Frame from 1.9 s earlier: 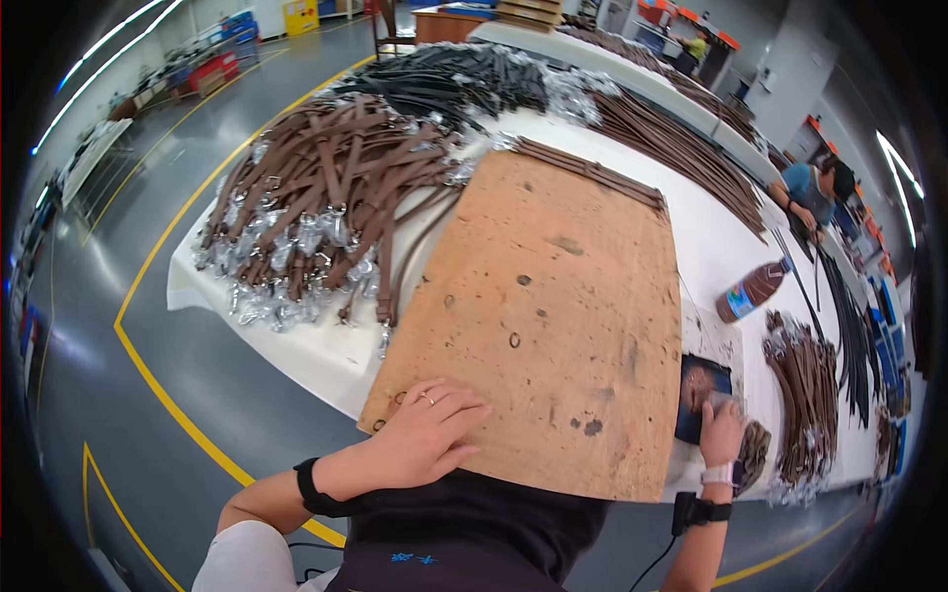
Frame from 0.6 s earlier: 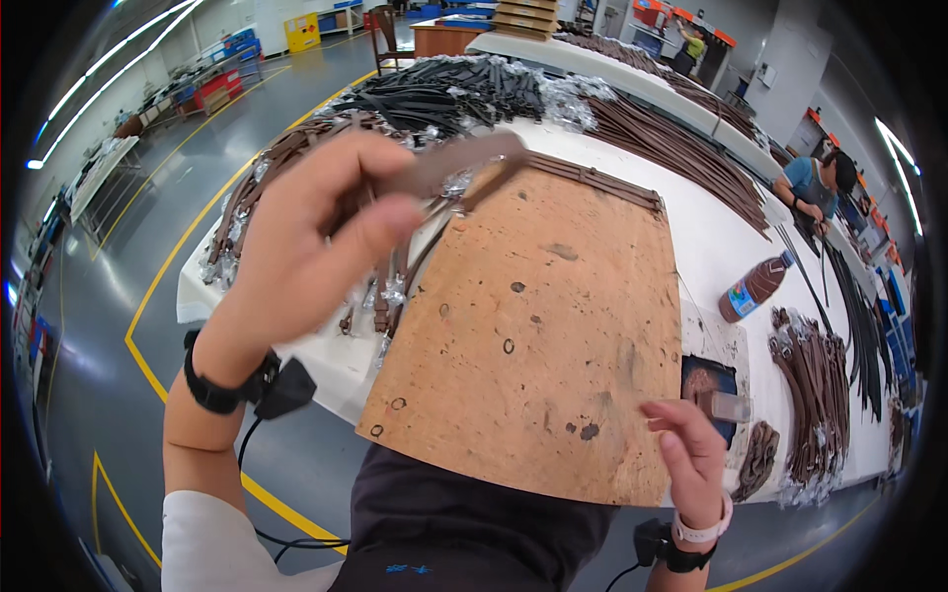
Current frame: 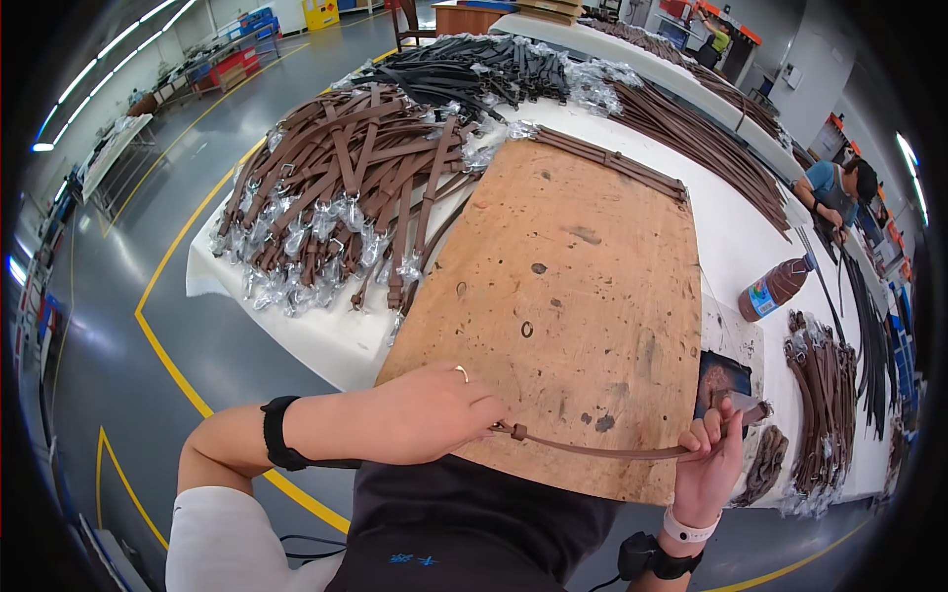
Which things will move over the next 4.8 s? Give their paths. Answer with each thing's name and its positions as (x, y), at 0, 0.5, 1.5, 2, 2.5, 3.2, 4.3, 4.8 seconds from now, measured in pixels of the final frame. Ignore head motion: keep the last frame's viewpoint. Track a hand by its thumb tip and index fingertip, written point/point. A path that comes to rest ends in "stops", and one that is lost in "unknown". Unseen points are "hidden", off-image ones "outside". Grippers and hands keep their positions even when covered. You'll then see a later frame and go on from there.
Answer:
brown leather strap with metal clasps: (637, 454) (594, 486) (656, 477) (616, 518) (621, 521) (626, 512) (671, 350) (672, 340)
clear plastic edge-paint applicator box: (745, 410) (745, 410) (745, 410) (745, 410) (745, 410) (745, 410) (745, 416) (768, 423)
left hand: (484, 444)/(491, 422) (528, 427)/(554, 411) (542, 436)/(561, 417) (549, 445)/(556, 433) (542, 469)/(568, 457) (537, 449)/(562, 442) (566, 388)/(572, 372) (565, 385)/(584, 371)
right hand: (744, 411)/(729, 401) (606, 425)/(606, 414) (602, 500)/(657, 402) (632, 457)/(622, 435) (635, 455)/(619, 432) (631, 461)/(624, 428) (748, 439)/(766, 417) (784, 447)/(792, 417)

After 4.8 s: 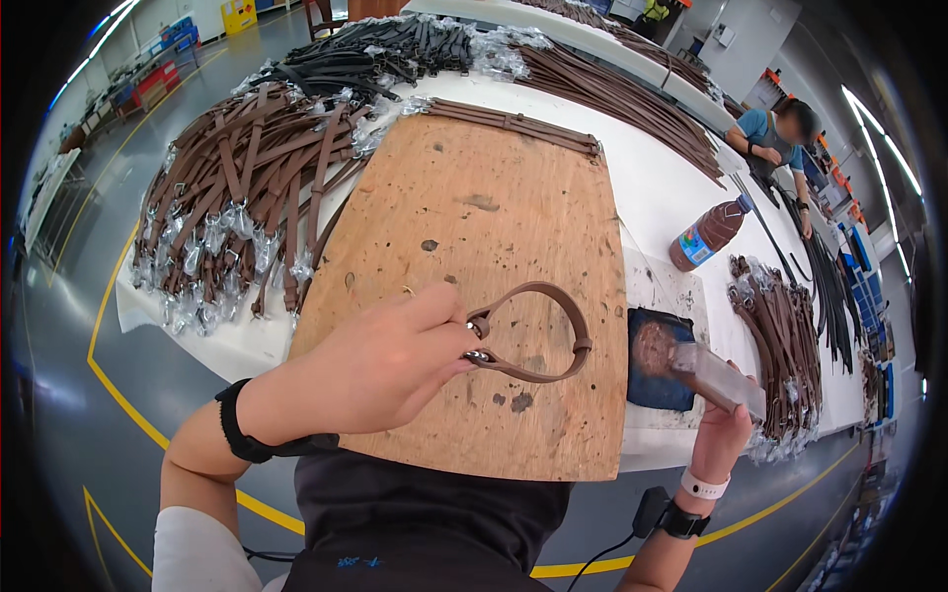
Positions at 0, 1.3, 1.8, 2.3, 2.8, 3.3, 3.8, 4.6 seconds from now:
brown leather strap with metal clasps: (573, 308) (567, 321) (571, 325) (573, 324) (588, 338) (599, 358) (599, 471) (586, 479)
clear plastic edge-paint applicator box: (718, 379) (616, 421) (614, 424) (627, 427) (617, 427) (673, 426) (642, 416) (641, 428)
left hand: (454, 372)/(470, 354) (465, 392)/(482, 376) (466, 396)/(482, 380) (464, 393)/(484, 378) (462, 402)/(490, 391) (453, 402)/(483, 384) (448, 436)/(471, 425) (442, 443)/(479, 442)
right hand: (740, 405)/(745, 370) (644, 474)/(695, 395) (644, 482)/(699, 400) (652, 482)/(706, 401) (651, 480)/(700, 396) (708, 470)/(739, 393) (681, 460)/(709, 370) (676, 461)/(706, 381)

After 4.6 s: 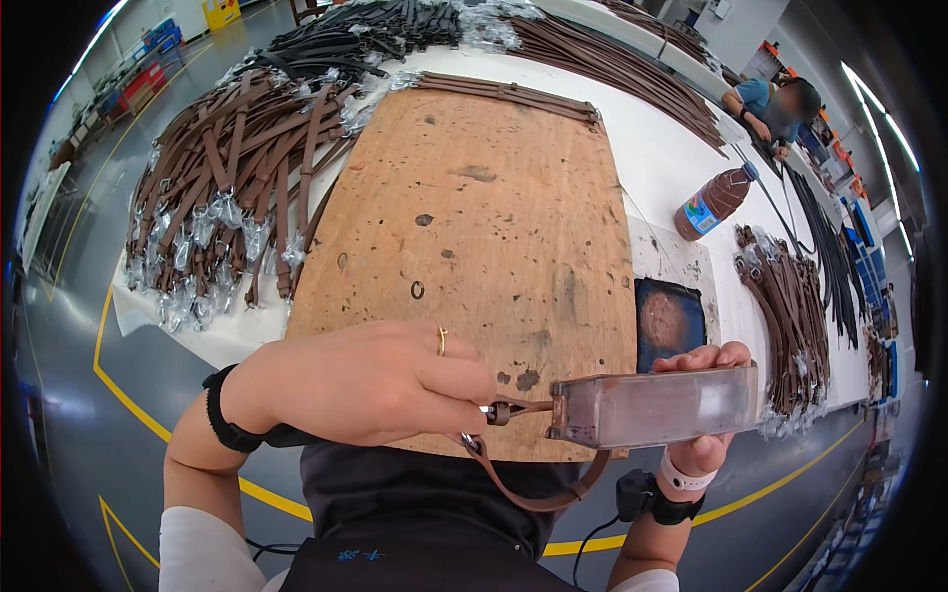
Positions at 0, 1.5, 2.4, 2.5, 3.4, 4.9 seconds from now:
brown leather strap with metal clasps: (598, 465) (621, 375) (601, 346) (603, 346) (597, 319) (615, 366)
clear plastic edge-paint applicator box: (655, 407) (707, 396) (695, 330) stops
left hand: (443, 430)/(482, 428) (444, 393)/(477, 385) (408, 376)/(444, 358) (407, 376)/(443, 359) (449, 384)/(471, 366) (439, 394)/(469, 382)
right hand: (693, 443)/(721, 356) (745, 433)/(757, 362) (716, 351)/(736, 327) (714, 352)/(738, 330) (640, 416)/(653, 368) (683, 397)/(686, 368)

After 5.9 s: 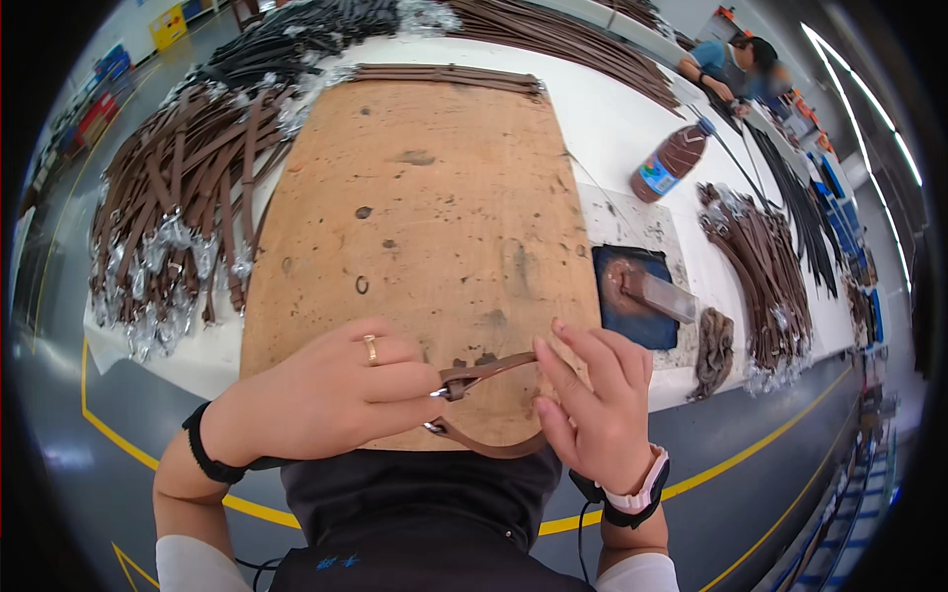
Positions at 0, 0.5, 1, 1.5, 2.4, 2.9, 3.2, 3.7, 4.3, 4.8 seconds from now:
brown leather strap with metal clasps: (539, 437) (578, 370) (578, 373) (582, 385) (628, 297) (616, 288) (613, 302) (597, 358) (597, 361) (589, 346)
clear plastic edge-paint applicator box: (659, 295) (659, 295) (659, 295) (659, 295) (659, 295) (659, 295) (659, 295) (659, 295) (657, 295) (685, 293)
left hand: (400, 421)/(434, 408) (395, 402)/(428, 393) (398, 414)/(420, 396) (413, 388)/(425, 385) (411, 376)/(435, 339) (441, 411)/(433, 382) (423, 399)/(410, 384) (419, 408)/(416, 386) (408, 399)/(400, 380) (429, 391)/(429, 366)
right hand: (541, 401)/(540, 345) (664, 364)/(664, 337) (579, 427)/(571, 393) (586, 398)/(595, 360) (639, 340)/(617, 335) (631, 338)/(607, 337) (612, 354)/(592, 344) (600, 368)/(605, 343) (664, 325)/(684, 287) (700, 305)/(707, 287)

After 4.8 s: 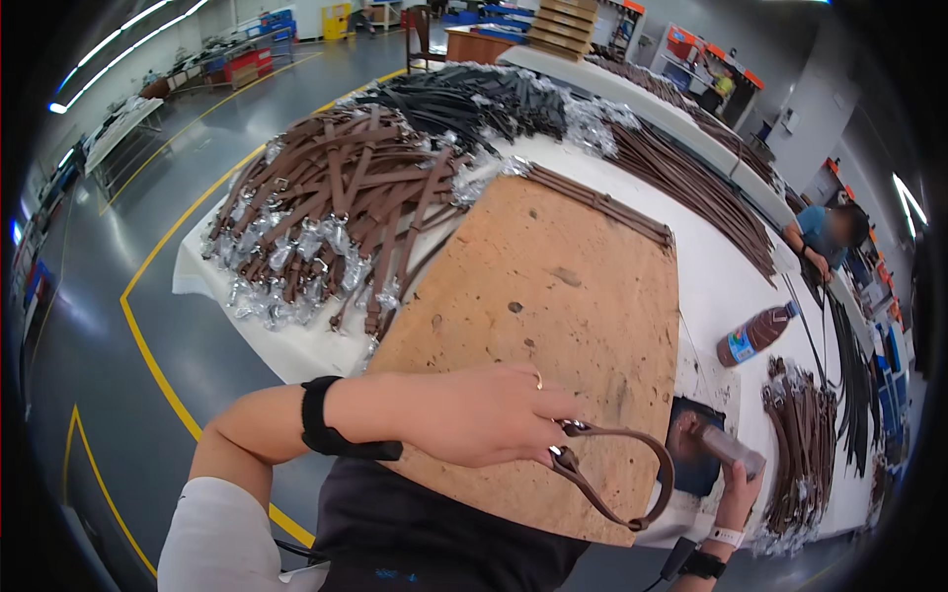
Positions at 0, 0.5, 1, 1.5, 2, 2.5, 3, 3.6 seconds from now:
brown leather strap with metal clasps: (665, 466) (655, 499) (639, 523) (627, 525) (627, 528) (629, 520) (643, 498) (662, 437)
clear plastic edge-paint applicator box: (730, 450) (709, 473) (663, 482) (679, 492) (665, 489) (681, 485) (700, 472) (688, 500)
left hand: (539, 466)/(545, 449) (521, 478)/(517, 460) (513, 485)/(524, 469) (506, 481)/(511, 472) (504, 486)/(510, 477) (500, 481)/(509, 473) (506, 482)/(511, 468) (523, 463)/(531, 444)
right hand: (739, 462)/(750, 448) (734, 512)/(759, 448) (688, 524)/(725, 454) (703, 527)/(736, 462) (696, 523)/(726, 454) (711, 514)/(733, 451) (740, 495)/(735, 442) (720, 543)/(740, 472)

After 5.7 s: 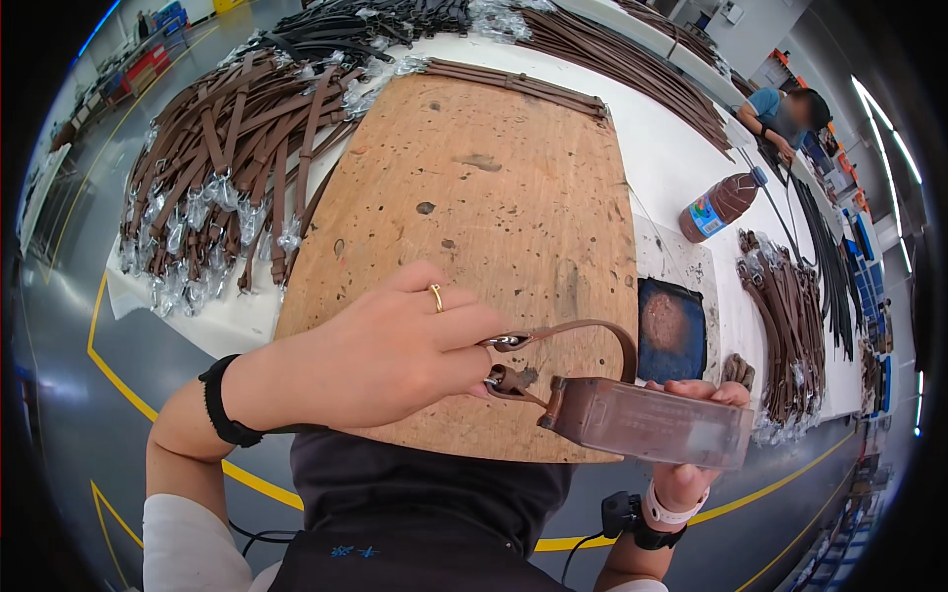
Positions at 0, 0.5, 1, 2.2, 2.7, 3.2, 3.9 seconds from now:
brown leather strap with metal clasps: (627, 345) (639, 357) (635, 358) (641, 326) (637, 325) (637, 340) (627, 395)
clear plastic edge-paint applicator box: (649, 423) (730, 354) (698, 334) stops
left hand: (461, 398)/(472, 375) (456, 395)/(457, 367) (444, 391)/(455, 364) (462, 393)/(468, 367) (462, 393)/(472, 368) (457, 381)/(462, 360) (461, 430)/(468, 411)
right hand: (681, 471)/(717, 388) (758, 386)/(763, 346) (717, 355)/(730, 338) (558, 449)/(570, 387) (564, 441)/(581, 385) (679, 393)/(688, 364) (598, 441)/(596, 378)

